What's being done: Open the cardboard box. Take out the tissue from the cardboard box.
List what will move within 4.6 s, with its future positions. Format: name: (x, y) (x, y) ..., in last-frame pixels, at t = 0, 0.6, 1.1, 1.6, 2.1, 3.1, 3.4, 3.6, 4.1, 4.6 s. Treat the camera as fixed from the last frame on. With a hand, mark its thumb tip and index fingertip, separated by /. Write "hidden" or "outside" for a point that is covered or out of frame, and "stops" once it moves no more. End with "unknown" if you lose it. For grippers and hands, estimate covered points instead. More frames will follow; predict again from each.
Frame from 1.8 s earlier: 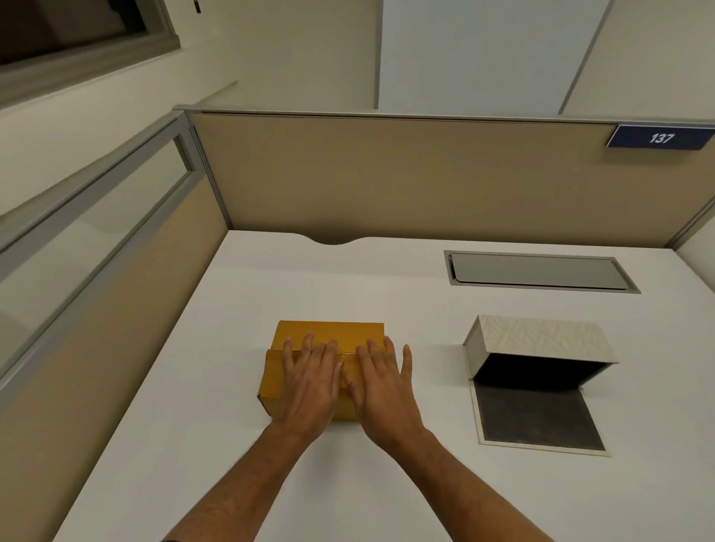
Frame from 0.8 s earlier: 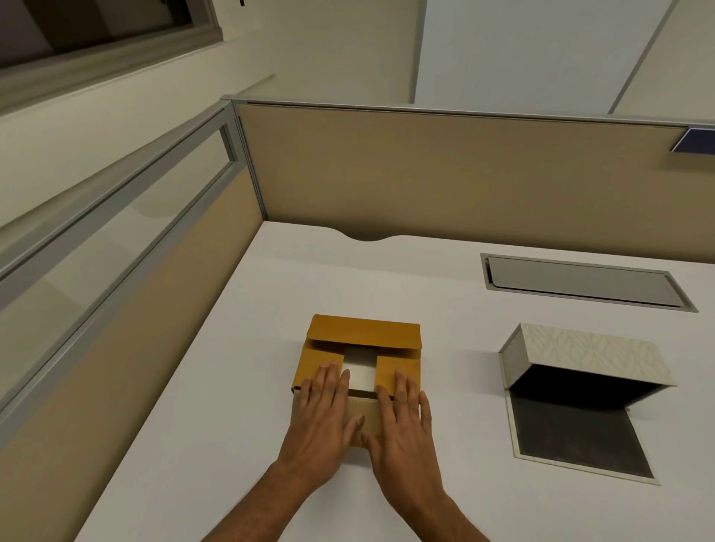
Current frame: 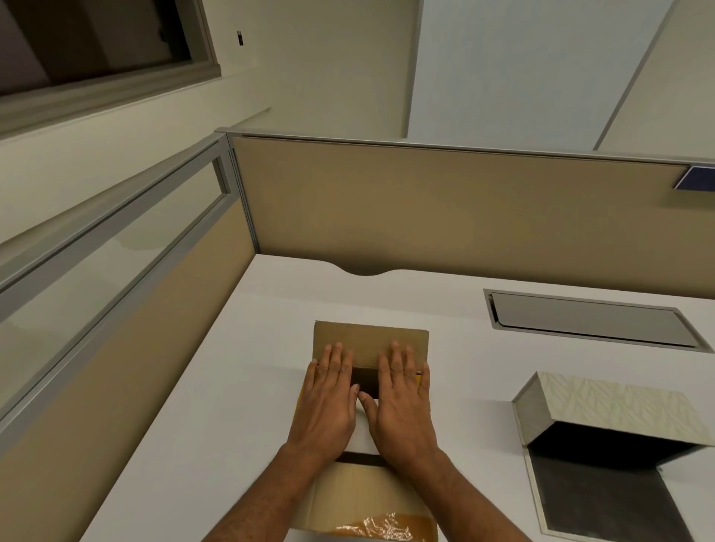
left hand: (355, 382)/(345, 346) (351, 381)/(351, 343) (303, 385)/(287, 346) (330, 406)/(299, 371) (355, 407)/(342, 363) (365, 424)/(352, 385) (368, 424)/(353, 387) (368, 421)/(353, 388) (365, 443)/(353, 398) (367, 454)/(357, 398)
right hand: (361, 386)/(384, 348) (387, 384)/(389, 347) (440, 401)/(446, 375) (415, 422)/(435, 400) (392, 405)/(409, 370) (363, 443)/(371, 403) (363, 449)/(373, 408) (363, 449)/(375, 411) (363, 454)/(371, 412) (364, 455)/(372, 417)

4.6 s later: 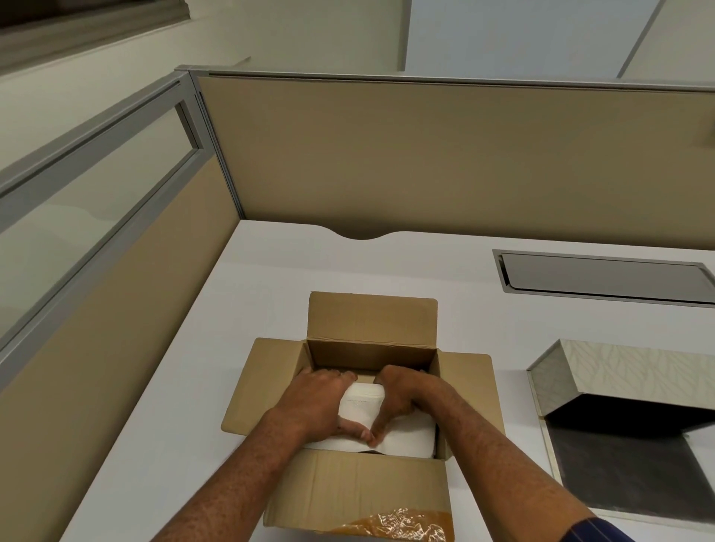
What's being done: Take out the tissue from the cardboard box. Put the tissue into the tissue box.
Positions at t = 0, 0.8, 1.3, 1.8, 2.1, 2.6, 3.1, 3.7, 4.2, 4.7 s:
stack of white tissues: (363, 415) (363, 413) (364, 403) (360, 387) (353, 384) (343, 374) (384, 369) (706, 466) outside (683, 462)
left hand: (372, 436)/(358, 374) (370, 448)/(358, 384) (367, 433)/(365, 375) (346, 407)/(346, 353) (339, 407)/(328, 333) (340, 397)/(300, 320) (358, 390)/(332, 315) (626, 408)/(541, 342) (620, 419)/(571, 394) (597, 415)/(556, 390)
right hand: (368, 436)/(375, 393) (366, 441)/(371, 388) (365, 424)/(369, 374) (374, 412)/(379, 368) (375, 405)/(378, 357) (369, 397)/(378, 346) (414, 402)/(438, 329) (709, 434)/outside outside outside

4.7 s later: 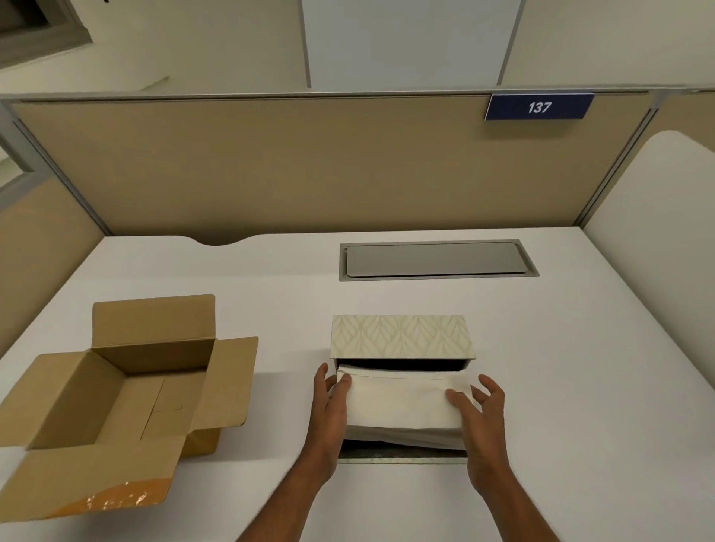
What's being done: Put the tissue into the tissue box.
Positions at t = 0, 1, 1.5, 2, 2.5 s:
cream patterned tissue box: (402, 353) (402, 353) (402, 349) (400, 357) (404, 402)
left hand: (346, 376)/(330, 360) (346, 378)/(335, 361) (356, 350)/(337, 319) (382, 344)/(368, 315) (378, 443)/(375, 404)
right hand: (450, 392)/(476, 374) (446, 377)/(469, 362) (440, 346)/(464, 319) (412, 345)/(426, 315) (417, 441)/(433, 405)

